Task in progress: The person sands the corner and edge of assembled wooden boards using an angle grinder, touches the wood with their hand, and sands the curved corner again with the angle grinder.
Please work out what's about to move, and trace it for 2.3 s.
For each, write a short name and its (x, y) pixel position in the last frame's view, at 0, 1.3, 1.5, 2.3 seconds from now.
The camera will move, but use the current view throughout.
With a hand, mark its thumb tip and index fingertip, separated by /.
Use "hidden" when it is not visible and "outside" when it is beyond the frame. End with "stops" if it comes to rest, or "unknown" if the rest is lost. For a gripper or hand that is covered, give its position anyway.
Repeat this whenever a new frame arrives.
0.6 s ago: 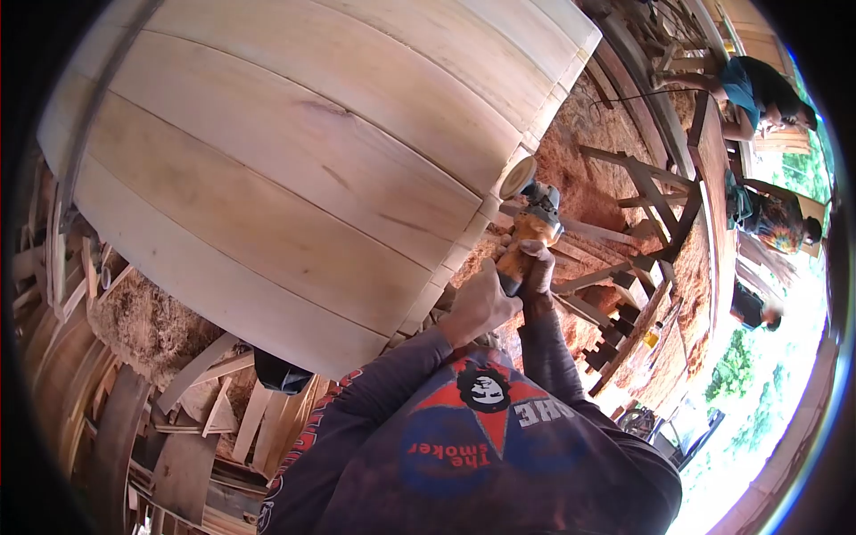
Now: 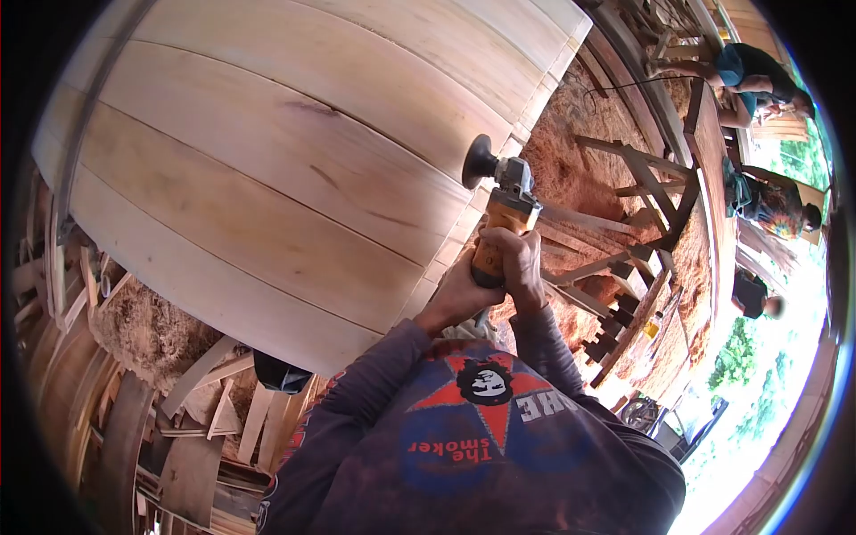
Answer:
yellow angle grinder with sanding disc: (508, 214) (512, 233) (510, 233) (568, 255)
left hand: (509, 292)/(493, 252) (496, 312)/(468, 280) (494, 311)/(465, 280) (520, 340)/(504, 296)
right hand: (494, 234)/(489, 230) (503, 254)/(491, 239) (499, 252)/(486, 240) (550, 269)/(549, 257)

